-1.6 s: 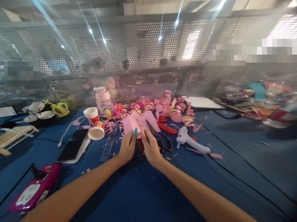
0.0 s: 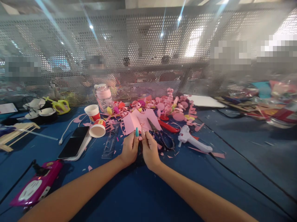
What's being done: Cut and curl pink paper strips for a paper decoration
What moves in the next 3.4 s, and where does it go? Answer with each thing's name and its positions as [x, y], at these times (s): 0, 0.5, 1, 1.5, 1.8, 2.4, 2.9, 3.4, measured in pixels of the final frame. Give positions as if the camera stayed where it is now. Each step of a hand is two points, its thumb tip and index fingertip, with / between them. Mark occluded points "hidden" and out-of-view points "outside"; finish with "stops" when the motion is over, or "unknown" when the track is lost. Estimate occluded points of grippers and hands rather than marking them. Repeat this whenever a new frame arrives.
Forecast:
small pink paper strip: [140, 136] [139, 133] [141, 134] [141, 135] [141, 136] [144, 130] [140, 128] [139, 128]
left hand: [138, 134]/[141, 139] [137, 133]/[138, 139] [137, 131]/[141, 136] [137, 133]/[140, 138] [137, 133]/[140, 138] [141, 134]/[144, 130] [140, 130]/[137, 124] [138, 130]/[138, 126]
right hand: [142, 134]/[140, 139] [142, 135]/[142, 140] [144, 132]/[143, 139] [143, 133]/[142, 139] [143, 133]/[142, 140] [146, 132]/[145, 137] [153, 125]/[147, 130] [154, 124]/[147, 131]

